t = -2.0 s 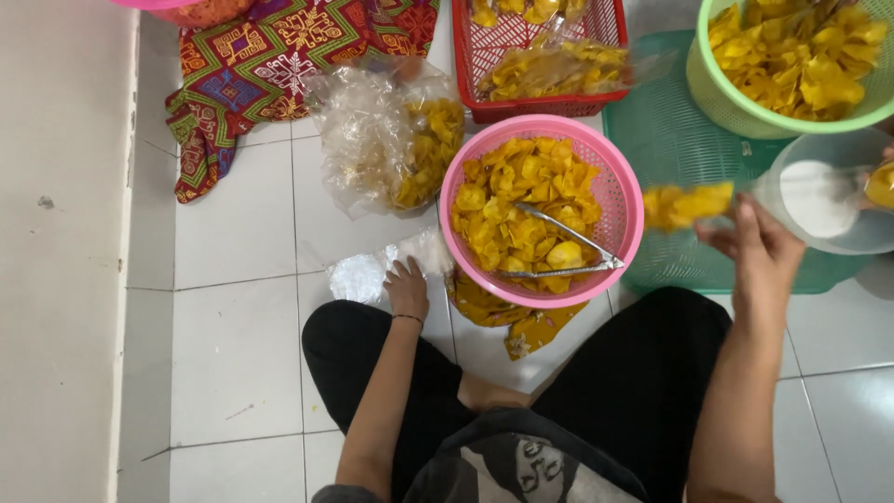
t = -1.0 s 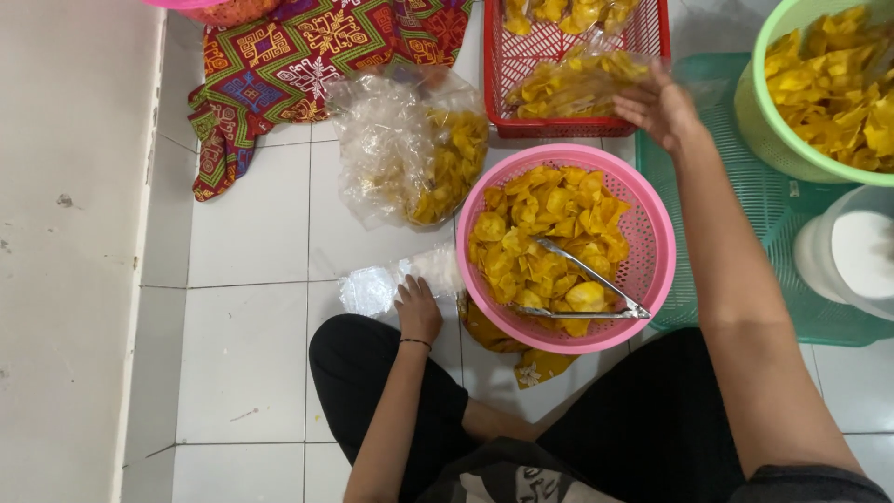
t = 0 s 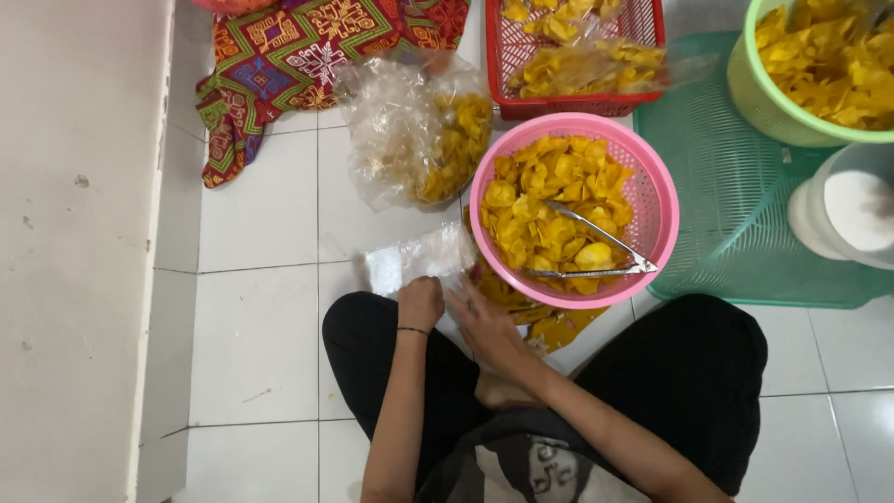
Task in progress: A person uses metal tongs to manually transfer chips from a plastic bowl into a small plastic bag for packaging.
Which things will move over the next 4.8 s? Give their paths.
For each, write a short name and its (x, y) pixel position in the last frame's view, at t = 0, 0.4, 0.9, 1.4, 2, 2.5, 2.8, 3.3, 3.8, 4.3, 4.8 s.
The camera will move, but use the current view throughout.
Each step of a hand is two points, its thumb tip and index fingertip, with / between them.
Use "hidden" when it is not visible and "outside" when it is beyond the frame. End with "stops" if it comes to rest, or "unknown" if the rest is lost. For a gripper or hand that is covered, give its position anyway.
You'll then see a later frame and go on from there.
small clear plastic bag: (444, 286) (448, 296) (450, 312) (469, 364) (487, 364) (509, 365) (531, 344) (535, 353) (545, 367) (529, 379) (571, 352)
left hand: (436, 291)/(435, 295) (430, 290)/(434, 288) (424, 290)/(429, 291) (416, 283)/(421, 283) (440, 399)/(466, 320) (497, 314)/(502, 289) (539, 352)/(545, 320) (539, 343)/(547, 331) (552, 351)/(570, 315) (552, 351)/(575, 310) (558, 358)/(565, 324)
right hand: (464, 316)/(443, 288) (462, 312)/(455, 308) (475, 336)/(469, 338) (503, 400)/(486, 380) (521, 371)/(503, 357) (543, 381)/(534, 352) (568, 340)/(616, 265) (573, 338)/(580, 327) (575, 379)/(583, 367) (580, 363)/(571, 360) (642, 299)/(634, 242)

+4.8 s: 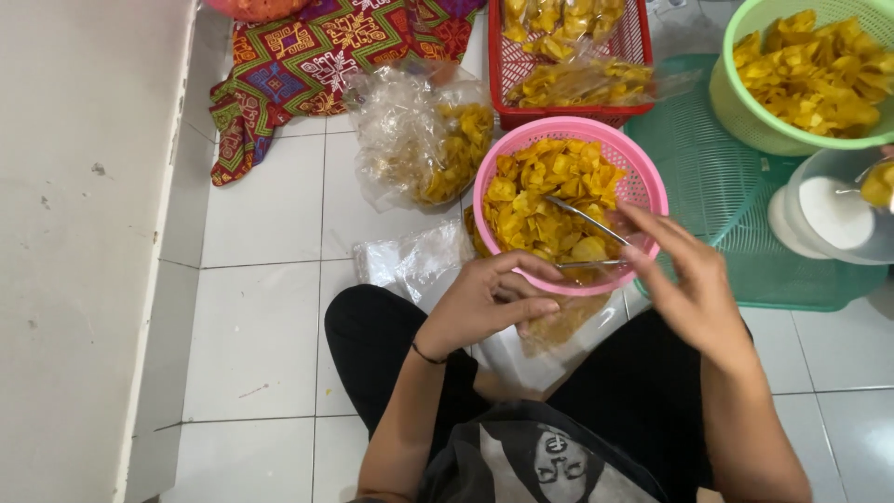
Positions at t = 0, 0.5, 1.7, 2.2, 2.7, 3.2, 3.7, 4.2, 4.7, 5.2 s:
small clear plastic bag: (562, 307) (553, 315) (496, 281) (478, 282) (484, 276) (506, 281) (495, 282) (501, 276) (485, 278) (483, 277)
metal tongs: (594, 242) (594, 242) (594, 242) (594, 242) (594, 242) (594, 242) (594, 242) (594, 242) (596, 236) (633, 160)
left hand: (550, 311)/(556, 282) (555, 314)/(557, 289) (461, 240)/(448, 197) (457, 272)/(448, 282) (442, 260)/(439, 213) (435, 249)/(450, 211) (457, 249)/(466, 218) (422, 247)/(421, 226) (413, 248)/(416, 227) (413, 250)/(412, 225)
right hand: (627, 257)/(620, 204) (570, 300)/(558, 293) (532, 329)/(521, 314) (529, 339)/(513, 311) (532, 352)/(510, 317) (530, 366)/(513, 317) (523, 371)/(514, 307) (603, 286)/(615, 251) (613, 272)/(612, 221) (664, 180)/(657, 153)

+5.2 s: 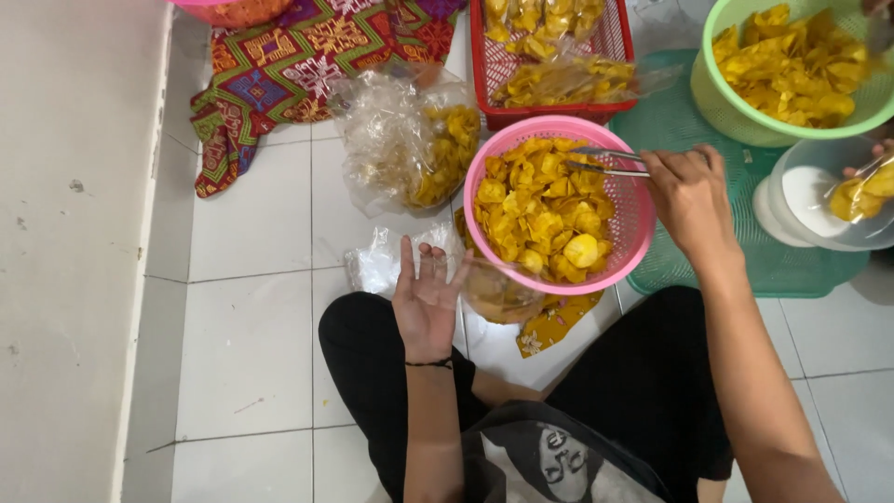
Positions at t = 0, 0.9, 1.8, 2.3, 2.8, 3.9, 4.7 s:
small clear plastic bag: (478, 282) (491, 259) (518, 268) (529, 267) (493, 267) (500, 265) (521, 274)
metal tongs: (622, 162) (678, 280) (550, 277) (565, 275) (650, 251) (669, 294) (559, 284)
round yellow chip: hidden (575, 256) (470, 252) (487, 259) (446, 262) (450, 261) (462, 261)
pale yellow chip: (583, 250) (583, 250) (583, 250) (583, 250) (583, 250) (581, 270) (492, 267)
left hand: (407, 258)/(405, 234) (425, 244)/(414, 221) (492, 244)/(469, 212) (478, 256)/(456, 216) (438, 256)/(420, 231) (440, 254)/(423, 236) (475, 254)/(464, 219)
right hand: (652, 180)/(644, 153) (743, 303)/(737, 270) (586, 295)/(575, 274) (616, 297)/(601, 261) (673, 270)/(674, 242) (747, 317)/(734, 289) (625, 292)/(596, 271)

